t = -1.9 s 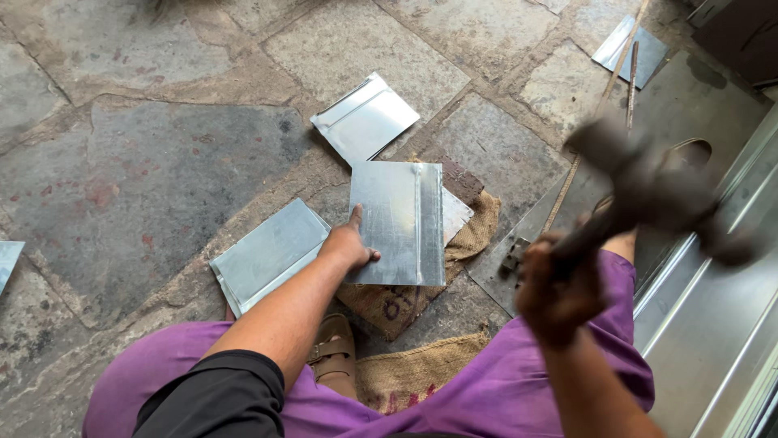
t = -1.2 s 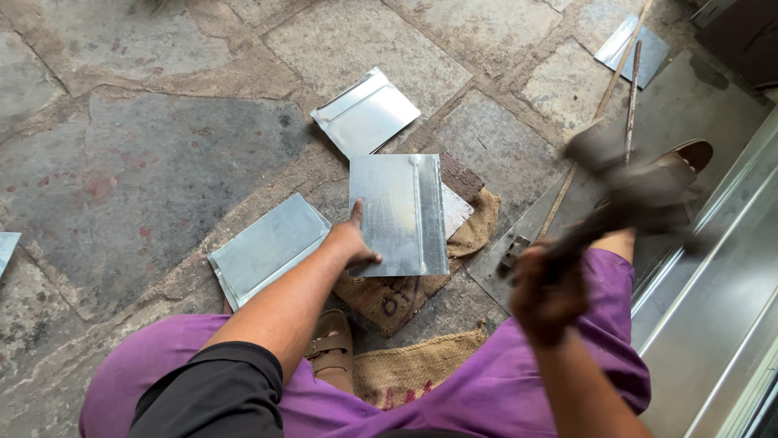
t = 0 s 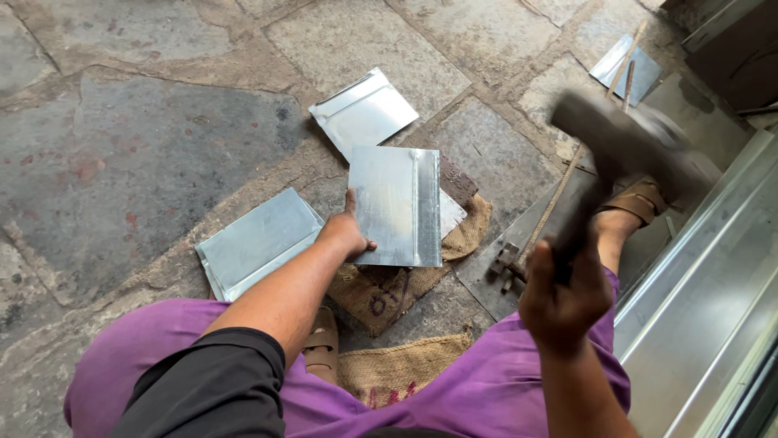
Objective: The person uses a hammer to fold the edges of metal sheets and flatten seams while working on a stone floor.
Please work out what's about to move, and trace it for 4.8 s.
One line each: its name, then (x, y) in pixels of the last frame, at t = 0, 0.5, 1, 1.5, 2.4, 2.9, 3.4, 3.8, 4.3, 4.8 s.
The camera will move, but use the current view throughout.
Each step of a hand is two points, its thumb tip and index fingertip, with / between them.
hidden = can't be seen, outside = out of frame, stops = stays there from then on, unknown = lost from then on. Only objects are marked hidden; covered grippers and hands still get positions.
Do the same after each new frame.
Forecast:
ball-peen hammer: (599, 195) (495, 212) (470, 242) (449, 276) (511, 288) (502, 284) (655, 226) (465, 249) (604, 262) (563, 191)
seamed galvanized metal sheet: (394, 207) (395, 206) (393, 204) (394, 202) (439, 182) (383, 212) (383, 202) (385, 202) stops
left hand: (376, 247)/(340, 183) (375, 246)/(342, 184) (377, 243)/(338, 183) (378, 242)/(335, 181) (372, 185)/(375, 189) (359, 205)/(304, 189) (376, 226)/(326, 172) (383, 232)/(343, 175) (384, 230)/(345, 176) (385, 237)/(353, 178)
right hand: (536, 255)/(550, 234) (492, 269)/(504, 247) (474, 293)/(482, 267) (464, 312)/(469, 285) (502, 291)/(503, 295) (493, 295)/(492, 289) (598, 253)/(611, 237) (454, 262)/(457, 244) (524, 265)/(531, 241) (519, 241)/(529, 218)

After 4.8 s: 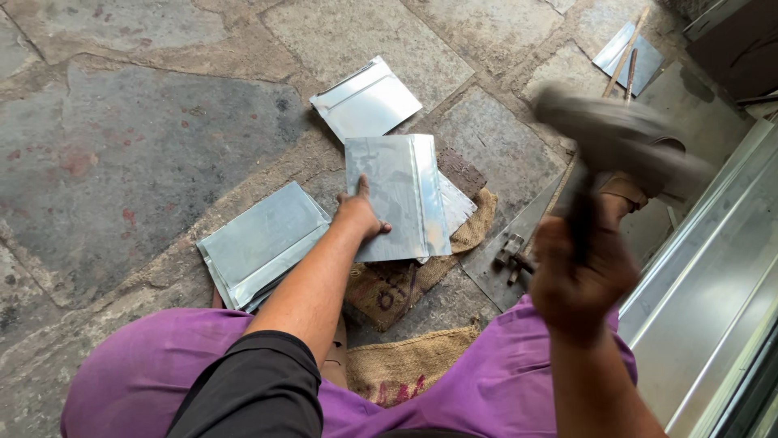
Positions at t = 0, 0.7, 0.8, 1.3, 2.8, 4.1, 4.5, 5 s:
ball-peen hammer: (592, 183) (651, 242) (537, 252) (670, 230) (446, 242) (453, 230) (641, 212) (546, 151)
seamed galvanized metal sheet: (396, 197) (397, 200) (398, 201) (398, 204) (397, 211) (400, 215) (400, 220) (401, 222)
left hand: (393, 230)/(358, 170) (394, 234)/(359, 173) (394, 234)/(360, 173) (395, 239)/(362, 176) (395, 247)/(367, 179) (392, 257)/(373, 190) (393, 260)/(373, 192) (391, 262)/(373, 197)
right hand: (544, 234)/(554, 210) (564, 257)/(568, 241) (492, 263)/(497, 246) (577, 252)/(583, 233) (459, 250)/(459, 241) (456, 247)/(461, 231) (558, 232)/(558, 217) (539, 207)/(549, 179)

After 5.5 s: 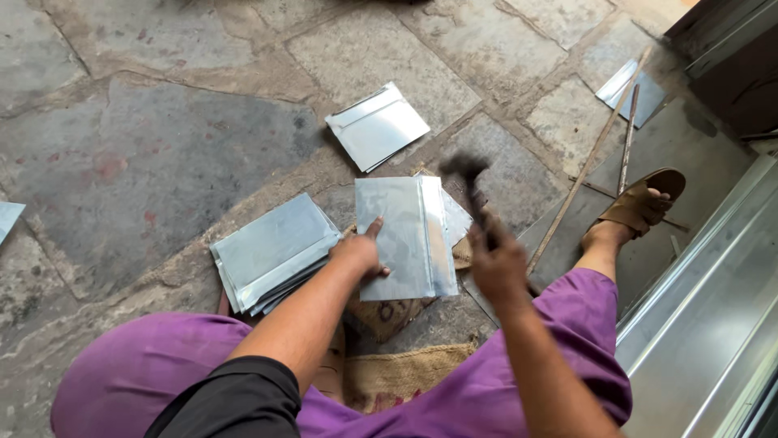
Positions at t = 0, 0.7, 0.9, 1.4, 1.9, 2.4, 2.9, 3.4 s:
ball-peen hammer: (474, 201) (508, 165) (625, 187) (529, 141) (461, 197) (442, 219) (511, 190) (462, 196)
right hand: (477, 233)/(479, 223) (510, 208)/(507, 198) (559, 226)/(568, 197) (521, 192)/(520, 182) (464, 222)/(470, 209) (457, 226)/(463, 211) (488, 210)/(493, 193) (459, 216)/(464, 198)

